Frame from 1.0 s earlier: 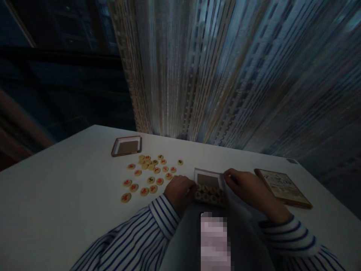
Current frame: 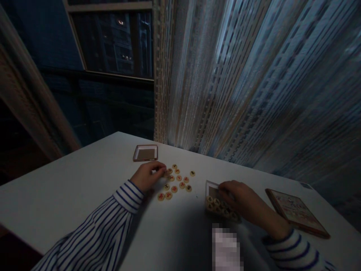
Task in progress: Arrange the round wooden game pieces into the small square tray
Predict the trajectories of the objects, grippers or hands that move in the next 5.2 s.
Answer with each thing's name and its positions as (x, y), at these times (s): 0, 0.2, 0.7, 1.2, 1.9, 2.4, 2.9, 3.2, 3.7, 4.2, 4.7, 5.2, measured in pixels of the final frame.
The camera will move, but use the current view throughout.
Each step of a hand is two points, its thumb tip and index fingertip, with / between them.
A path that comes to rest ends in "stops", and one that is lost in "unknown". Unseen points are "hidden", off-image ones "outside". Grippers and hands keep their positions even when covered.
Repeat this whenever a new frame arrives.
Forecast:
round wooden piece with black character: (164, 170) (164, 170) (164, 170) (164, 170) (164, 169) (161, 164) (158, 165) (158, 167) (162, 177) (160, 182) stops
left hand: (165, 167)/(167, 169) (157, 160)/(159, 161) (149, 163)/(152, 163) (149, 164)/(154, 163) (151, 164)/(153, 163) (154, 167)/(155, 163) (157, 169)/(158, 163) (157, 170)/(158, 166) (152, 164)/(153, 161) stops
right hand: (222, 191)/(218, 193) (214, 191)/(209, 191) (188, 185)/(186, 182) (165, 170)/(166, 167) (164, 170)/(165, 167) (162, 162)/(163, 162) (159, 162)/(159, 163) (158, 166)/(158, 167) (165, 174)/(164, 178) (165, 178)/(165, 183) (160, 182)/(164, 184) (168, 175)/(168, 172)

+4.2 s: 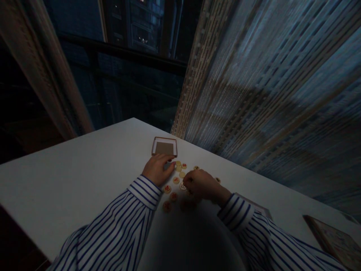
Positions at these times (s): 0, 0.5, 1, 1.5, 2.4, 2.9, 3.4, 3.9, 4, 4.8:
round wooden piece with red character: (188, 177) (188, 177) (188, 177) (189, 176) (188, 172) (186, 172) (184, 172) (192, 162) stops
left hand: (174, 163)/(174, 158) (174, 163)/(174, 159) (175, 163)/(174, 160) (174, 163)/(175, 159) (180, 173)/(182, 164) (185, 177)/(187, 167) (183, 176)/(187, 167) (174, 167)/(176, 160) (173, 166)/(174, 159) (167, 161)/(169, 157)
right hand: (188, 183)/(187, 188) (183, 187)/(185, 188) (193, 180)/(191, 175) (189, 180)/(190, 177) (189, 177)/(187, 172) (188, 175)/(184, 174) (186, 172)/(183, 171) (195, 163)/(191, 162) (194, 162)/(191, 162) (193, 162)/(191, 165)

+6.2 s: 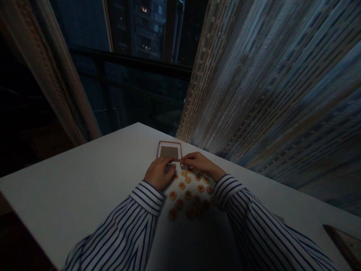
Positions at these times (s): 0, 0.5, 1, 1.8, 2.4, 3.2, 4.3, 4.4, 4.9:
round wooden piece with black character: (183, 164) (180, 164) (177, 164) (178, 162) (167, 172) (167, 178) hidden hidden hidden
round wooden piece with black character: (184, 173) (184, 173) (184, 173) (184, 173) (184, 173) (185, 173) (184, 165) (184, 164) (179, 165)
left hand: (174, 166)/(174, 160) (179, 170)/(178, 161) (176, 169)/(177, 163) (176, 167)/(177, 160) (166, 174)/(167, 170) (167, 182)/(167, 175) (172, 173)/(170, 163) (173, 173)/(172, 163) (178, 172)/(176, 163)
right hand: (182, 162)/(179, 164) (183, 164)/(178, 163) (181, 165)/(180, 163) (188, 164)/(186, 162) (190, 169)/(186, 168) (185, 175)/(182, 172) (184, 163)/(180, 163) (185, 163)/(180, 162) (181, 164)/(178, 163)

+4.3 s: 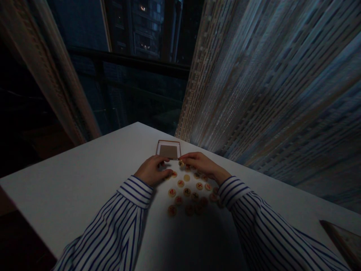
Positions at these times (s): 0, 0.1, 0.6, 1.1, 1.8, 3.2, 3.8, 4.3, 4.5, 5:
round wooden piece with black character: (182, 163) (182, 162) (178, 163) (177, 165) (181, 166) (243, 236) (300, 246) (304, 253) (324, 248) (340, 246)
left hand: (171, 171)/(169, 161) (172, 171)/(171, 161) (177, 170)/(175, 161) (176, 171)/(179, 162) (180, 172)/(181, 162) (241, 245)/(235, 221) (305, 257)/(283, 232) (299, 253)/(280, 233) (272, 226)/(258, 217) (261, 223)/(258, 216)
right hand: (183, 161)/(178, 161) (183, 161)/(178, 160) (179, 162)/(176, 161) (180, 168)/(178, 163) (182, 170)/(182, 167) (292, 264)/(278, 251) (302, 259)/(292, 237) (298, 259)/(289, 242) (311, 250)/(306, 233) (334, 241)/(325, 236)

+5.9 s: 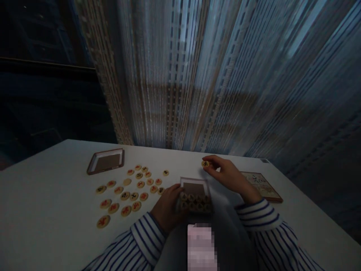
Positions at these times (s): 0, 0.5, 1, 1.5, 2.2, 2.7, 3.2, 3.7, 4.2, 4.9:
round wooden piece with black character: (205, 163) (204, 175) (206, 180) (204, 182) (203, 184) (203, 185) (202, 188) stops
right hand: (205, 167)/(201, 159) (203, 179)/(201, 175) (207, 181)/(203, 181) (205, 184)/(202, 184) (203, 188)/(198, 187) (204, 187)/(201, 188) (204, 189)/(200, 192) (204, 190)/(202, 191) (209, 190)/(199, 191) (207, 190)/(202, 193)

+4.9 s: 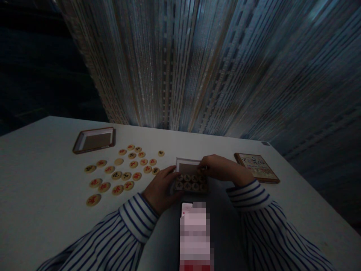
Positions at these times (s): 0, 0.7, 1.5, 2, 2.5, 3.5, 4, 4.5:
right hand: (205, 172)/(200, 174) (205, 172)/(201, 174) (207, 166)/(202, 163) (207, 167)/(200, 163) (200, 171)/(198, 168) (206, 163)/(205, 160) (204, 167)/(204, 167) (208, 164)/(204, 161)

